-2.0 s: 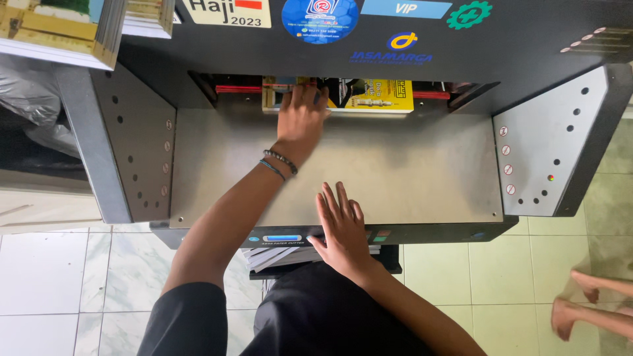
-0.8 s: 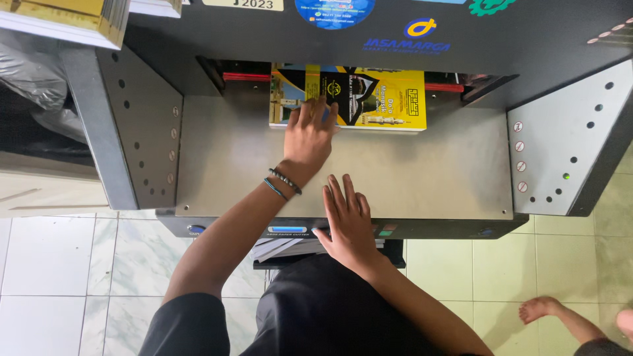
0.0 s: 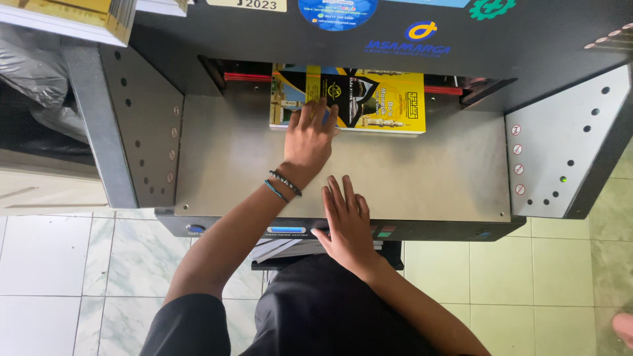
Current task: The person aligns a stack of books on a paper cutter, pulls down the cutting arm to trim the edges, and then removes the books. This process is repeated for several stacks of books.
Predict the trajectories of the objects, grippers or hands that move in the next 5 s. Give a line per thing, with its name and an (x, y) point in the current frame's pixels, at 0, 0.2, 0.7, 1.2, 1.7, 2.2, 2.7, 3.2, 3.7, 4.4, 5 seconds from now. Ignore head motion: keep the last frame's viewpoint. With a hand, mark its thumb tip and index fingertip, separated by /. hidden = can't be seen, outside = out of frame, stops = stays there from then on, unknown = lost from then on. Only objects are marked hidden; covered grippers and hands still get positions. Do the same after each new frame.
left hand: (328, 130)/(336, 114) (326, 130)/(336, 115) (325, 131)/(336, 117) (326, 133)/(336, 118) (329, 134)/(336, 118) (326, 134)/(336, 119) (330, 139)/(335, 112) (294, 136)/(272, 115) stops
right hand: (314, 233)/(323, 194) (315, 232)/(323, 193) (315, 234)/(323, 194) (316, 233)/(324, 195) (315, 232)/(324, 195) (314, 233)/(323, 195) (370, 185)/(394, 152) (399, 147)/(425, 116) (397, 148)/(425, 116) (318, 238)/(326, 204) (316, 237)/(325, 205)

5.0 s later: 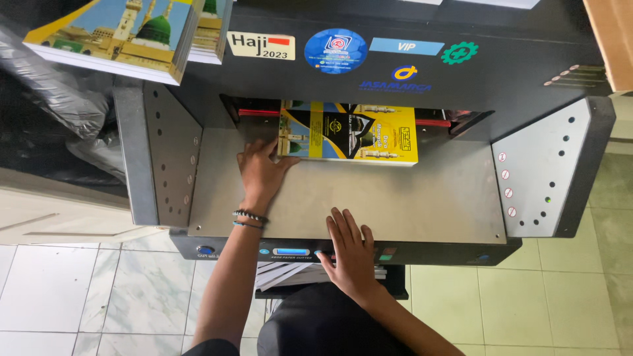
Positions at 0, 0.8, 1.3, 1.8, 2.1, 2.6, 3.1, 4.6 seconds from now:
left hand: (299, 163)/(282, 144) (299, 163)/(281, 146) (298, 163)/(280, 144) (298, 163)/(280, 143) (299, 163)/(277, 144) (300, 163)/(278, 144) (299, 164)/(277, 146) (282, 124)/(285, 124)
right hand: (320, 257)/(329, 225) (319, 257)/(329, 224) (319, 257)/(329, 225) (319, 255)/(329, 224) (318, 256)/(328, 224) (318, 255)/(328, 224) (317, 257)/(327, 225) (410, 135)/(416, 124)

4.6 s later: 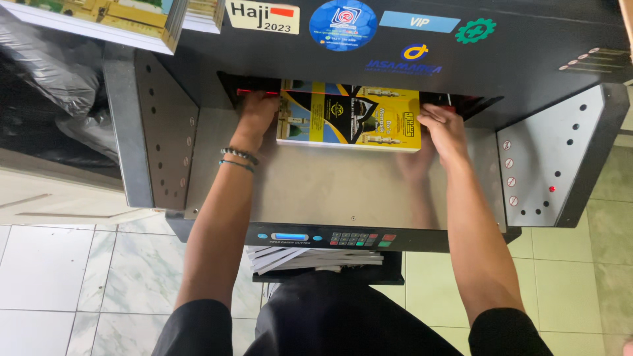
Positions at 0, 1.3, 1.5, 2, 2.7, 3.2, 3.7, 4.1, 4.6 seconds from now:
left hand: (284, 105)/(286, 106) (206, 242)/(198, 237) stops
right hand: (415, 120)/(422, 109) (484, 245)/(510, 234) (482, 247)/(509, 238) (482, 245)/(510, 238) (484, 246)/(511, 234) (483, 251)/(505, 234) stops

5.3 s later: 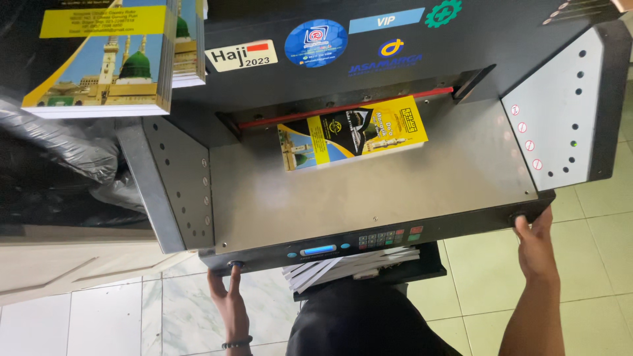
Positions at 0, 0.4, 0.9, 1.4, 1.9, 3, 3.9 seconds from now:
stack of yellow booklets: (352, 133) (352, 133) (352, 133) (352, 133) (352, 133) (358, 158) (348, 101)
left hand: (237, 271)/(222, 261) (255, 274)/(219, 263) (254, 275)/(218, 263) (254, 275)/(217, 263) (254, 275)/(211, 264) (301, 173)/(293, 154) (311, 139)/(275, 107)
right hand: (519, 222)/(543, 197) (506, 222)/(544, 200) (504, 223)/(544, 201) (505, 223)/(544, 202) (503, 222)/(540, 200) (413, 152)/(426, 140) (400, 124)/(422, 95)

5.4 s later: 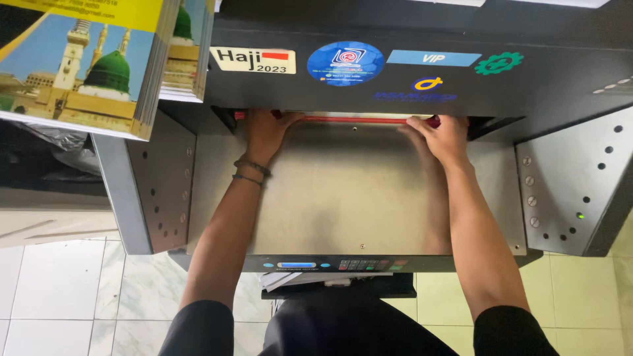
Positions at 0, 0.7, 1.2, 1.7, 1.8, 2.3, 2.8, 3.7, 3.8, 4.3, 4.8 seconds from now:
stack of yellow booklets: (352, 116) (354, 117) (357, 115) (357, 119) (355, 118) (355, 120) (356, 119) (357, 118) (359, 116) (359, 117) (364, 128)
left hand: (307, 106)/(282, 129) (308, 100)/(283, 121) (312, 115)/(288, 115) (312, 112)/(288, 123) (312, 114)/(288, 124) (311, 114)/(287, 130) (306, 113)/(283, 128) (307, 114)/(284, 124) (307, 115)/(281, 122) (311, 114)/(283, 115) (206, 275)/(166, 282)
right hand: (411, 123)/(427, 114) (409, 124)/(429, 112) (410, 123)/(429, 112) (407, 124)/(423, 117) (407, 113)/(420, 115) (410, 116)/(428, 114) (408, 123)/(424, 125) (407, 110)/(428, 125) (407, 121)/(426, 123) (403, 123)/(424, 122) (499, 281)/(516, 272)

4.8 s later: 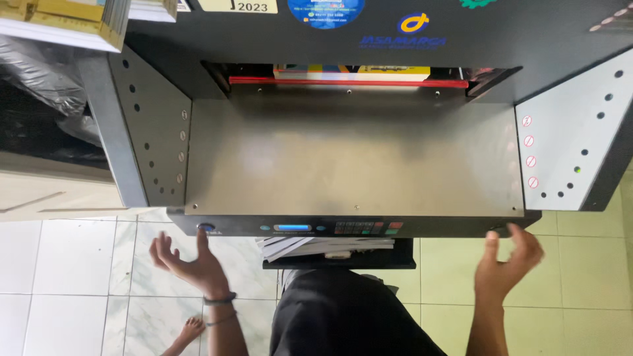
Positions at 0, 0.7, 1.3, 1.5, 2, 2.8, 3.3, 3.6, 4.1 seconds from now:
left hand: (203, 235)/(165, 238) (208, 236)/(197, 230) (207, 235)/(195, 228) (207, 234)/(197, 231) (207, 234)/(194, 226) (209, 234)/(195, 227) (209, 235)/(195, 226) (209, 234)/(198, 229) (196, 235)/(178, 227)
right hand: (495, 241)/(512, 232) (498, 232)/(524, 220) (501, 237)/(530, 214) (498, 238)/(528, 215) (499, 237)/(524, 219) (498, 236)/(524, 218) (499, 236)/(526, 217) (501, 237)/(526, 214) (495, 231)/(544, 222)

